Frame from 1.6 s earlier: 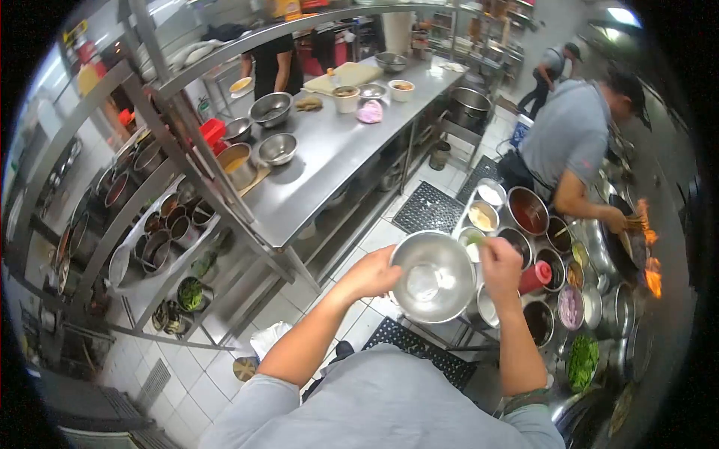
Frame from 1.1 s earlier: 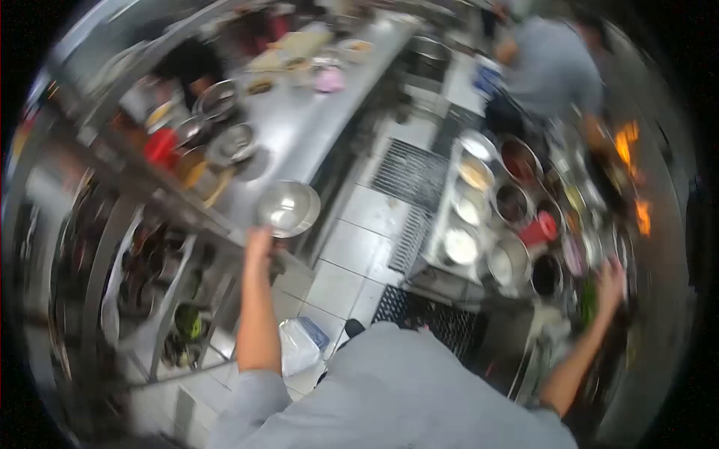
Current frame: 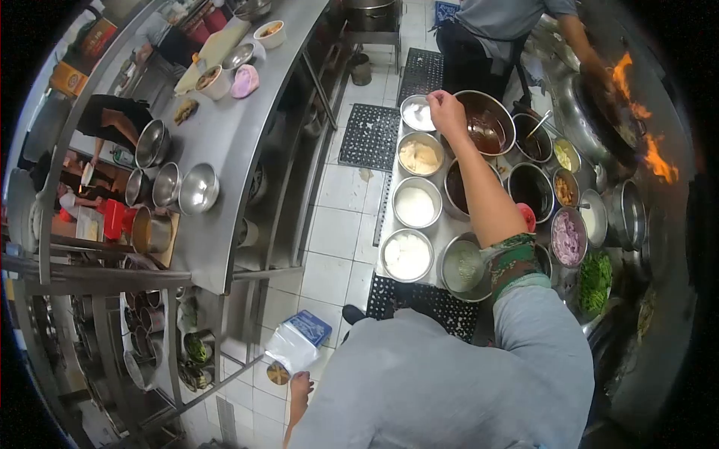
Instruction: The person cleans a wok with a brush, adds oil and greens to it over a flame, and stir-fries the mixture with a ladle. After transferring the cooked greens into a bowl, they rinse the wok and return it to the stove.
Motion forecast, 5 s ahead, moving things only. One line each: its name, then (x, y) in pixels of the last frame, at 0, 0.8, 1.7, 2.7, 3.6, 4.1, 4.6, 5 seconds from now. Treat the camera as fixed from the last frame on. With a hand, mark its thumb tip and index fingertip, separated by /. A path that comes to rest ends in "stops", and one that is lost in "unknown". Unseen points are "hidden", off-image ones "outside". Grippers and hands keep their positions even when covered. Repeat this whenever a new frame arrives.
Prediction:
small metal spoon: (424, 109) (432, 159) (440, 164) (615, 317) (434, 237) hidden hidden hidden
left hand: (313, 372)/(310, 369) (305, 344)/(305, 342) (307, 353)/(306, 351) (340, 334)/(338, 329) (329, 367)/(325, 362) (370, 356)/(368, 352) (498, 358)/(497, 361) (506, 384)/(502, 377)
right hand: (430, 94)/(433, 99) (448, 158)/(450, 157) (465, 166)/(461, 167) (618, 326)/(616, 324) (438, 254)/(446, 226) (478, 414)/(489, 398) outside outside

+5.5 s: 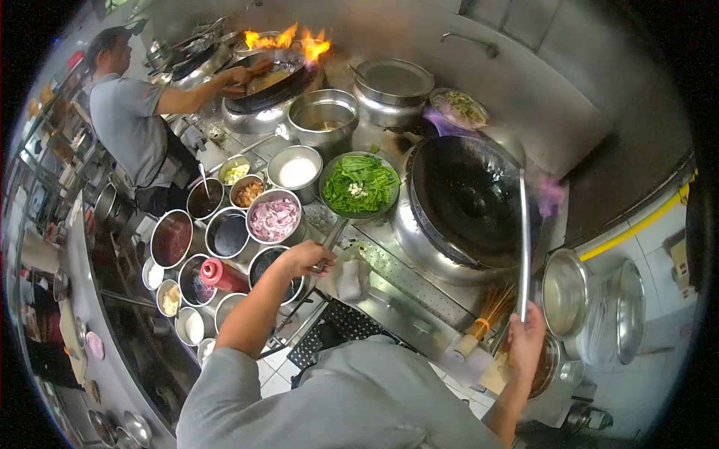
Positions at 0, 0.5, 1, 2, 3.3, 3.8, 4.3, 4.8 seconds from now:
long steel ladle with wooden grip: (525, 230) (490, 225) (488, 218) (423, 213) (428, 238) (431, 237) (476, 250) (492, 225)
left hand: (332, 254)/(331, 259) (250, 191)/(250, 190) (257, 197)/(252, 198) (268, 167)/(272, 161) (251, 201)/(249, 198) (251, 188)/(247, 186) (336, 247)/(327, 243) (317, 282)/(321, 279)
right hand: (515, 316)/(523, 302) (505, 300)/(513, 283) (493, 322)/(506, 305) (439, 319)/(448, 300) (432, 339)/(448, 319) (434, 347)/(447, 327) (466, 344)/(476, 323) (490, 322)/(501, 299)

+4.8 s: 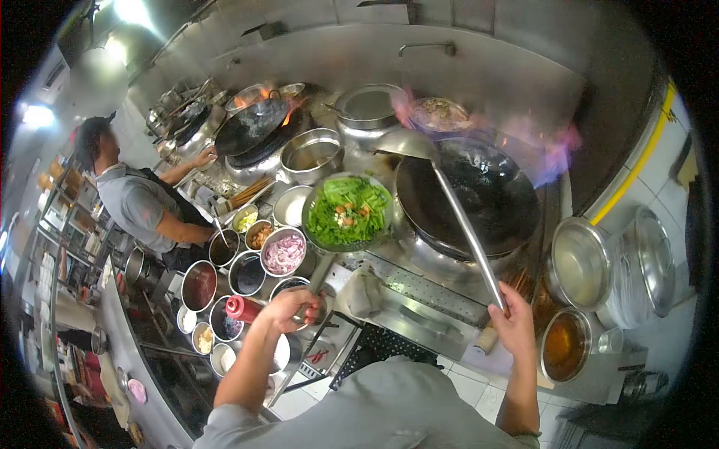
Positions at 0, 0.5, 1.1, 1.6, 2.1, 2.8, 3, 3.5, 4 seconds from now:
long steel ladle with wooden grip: (456, 211) (493, 219) (531, 225) (488, 189) (524, 192) (316, 148) (302, 155) (333, 150) (508, 192)
perforated steel strainer with handle: (347, 213) (432, 162) (352, 221) (365, 232) stops
pile of leafy greens: (347, 211) (463, 193) (468, 204) stops
left hand: (317, 298)/(322, 295) (395, 227)/(394, 229) (319, 280)/(326, 282) (366, 169)/(365, 171) (392, 144)/(392, 141) (466, 258)/(458, 246) (463, 260)/(461, 244) (451, 267)/(455, 250) (458, 258)/(453, 240)
right hand: (493, 308)/(500, 282) (536, 280)/(524, 254) (550, 288)/(554, 259) (502, 270)/(514, 245) (530, 294)/(546, 262) (338, 168)/(341, 170) (315, 165)/(317, 170) (358, 166)/(360, 159) (528, 257)/(530, 227)

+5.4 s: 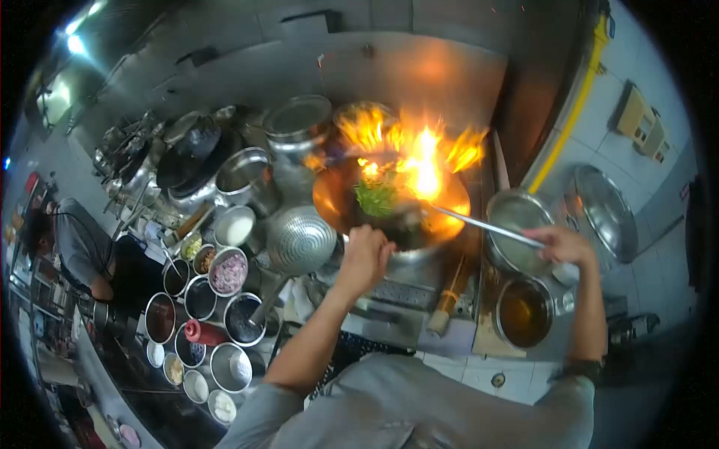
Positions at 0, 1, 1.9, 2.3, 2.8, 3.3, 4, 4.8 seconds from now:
long steel ladle with wooden grip: (472, 222) (323, 260) (244, 391) (204, 382) (193, 383) (212, 305) (446, 224) (442, 209)
pile of leafy greens: (380, 195) (384, 191) (384, 191) (384, 191) (384, 191) (384, 191) (398, 191) (400, 171)
large black wok: (391, 202) (392, 187) (392, 187) (392, 187) (392, 187) (392, 187) (395, 182) (392, 194)
left hand: (390, 243)/(384, 242) (320, 293)/(301, 289) (317, 405)/(306, 398) (316, 425)/(314, 427) (326, 447)/outside (299, 416)/(297, 415) (386, 250)/(383, 242) (372, 274)/(370, 270)
right hand: (543, 257)/(522, 235) (414, 341)/(402, 298) (302, 430)/(284, 403) (240, 408)/(228, 384) (228, 407)/(220, 385) (295, 358)/(272, 335) (480, 267)/(459, 240) (500, 267)/(480, 236)

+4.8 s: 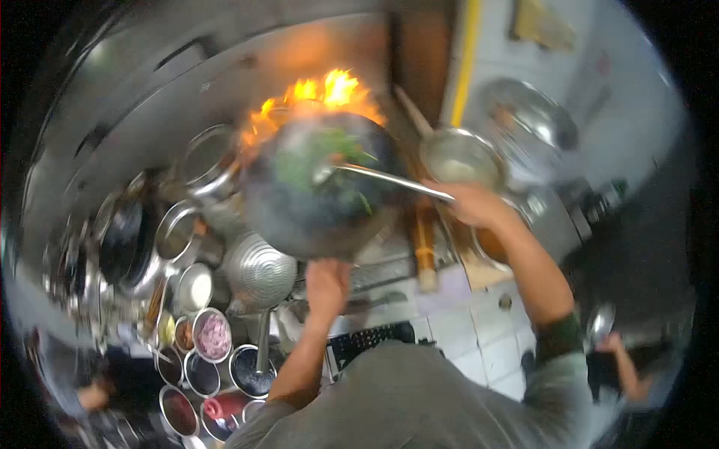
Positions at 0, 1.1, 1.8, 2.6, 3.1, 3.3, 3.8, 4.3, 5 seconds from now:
long steel ladle with wooden grip: (382, 177) (382, 173) (389, 155) (424, 163) (402, 166) (381, 165) (362, 183) (368, 180) (405, 165)
pile of leafy greens: (324, 161) (329, 194) (307, 151) (325, 182) (302, 154) (307, 187) (313, 186) (314, 189) (321, 175)
large black wok: (326, 185) (331, 201) (333, 192) (329, 190) (330, 201) (328, 180) (324, 182) (321, 185) (328, 185)
left hand: (345, 269)/(341, 266) (355, 242)/(346, 245) (359, 258)/(349, 258) (360, 244)/(350, 245) (359, 250)/(349, 250) (352, 245)/(344, 245) (345, 237)/(337, 232) (339, 250)/(331, 250) (356, 255)/(346, 254)
right hand: (462, 204)/(429, 185) (460, 180)/(431, 167) (466, 159)/(441, 146) (503, 155)/(478, 144) (482, 168)/(457, 154) (461, 169)/(436, 159) (431, 196)/(411, 180) (450, 198)/(427, 181) (479, 184)/(460, 167)

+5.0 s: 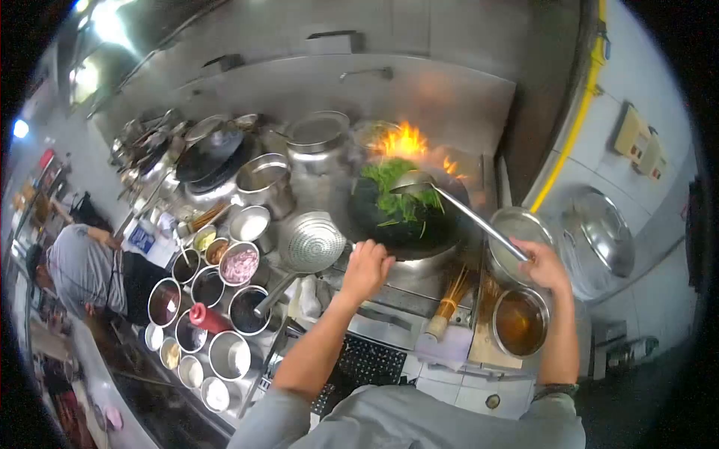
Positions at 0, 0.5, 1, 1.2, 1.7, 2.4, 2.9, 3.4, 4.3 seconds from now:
long steel ladle with wooden grip: (466, 213) (356, 436) hidden hidden hidden hidden hidden hidden hidden
pile of leafy greens: (400, 191) (395, 214) stops
left hand: (391, 263)/(384, 257) (279, 374)/(263, 355) unknown
right hand: (518, 260)/(510, 238) outside unknown

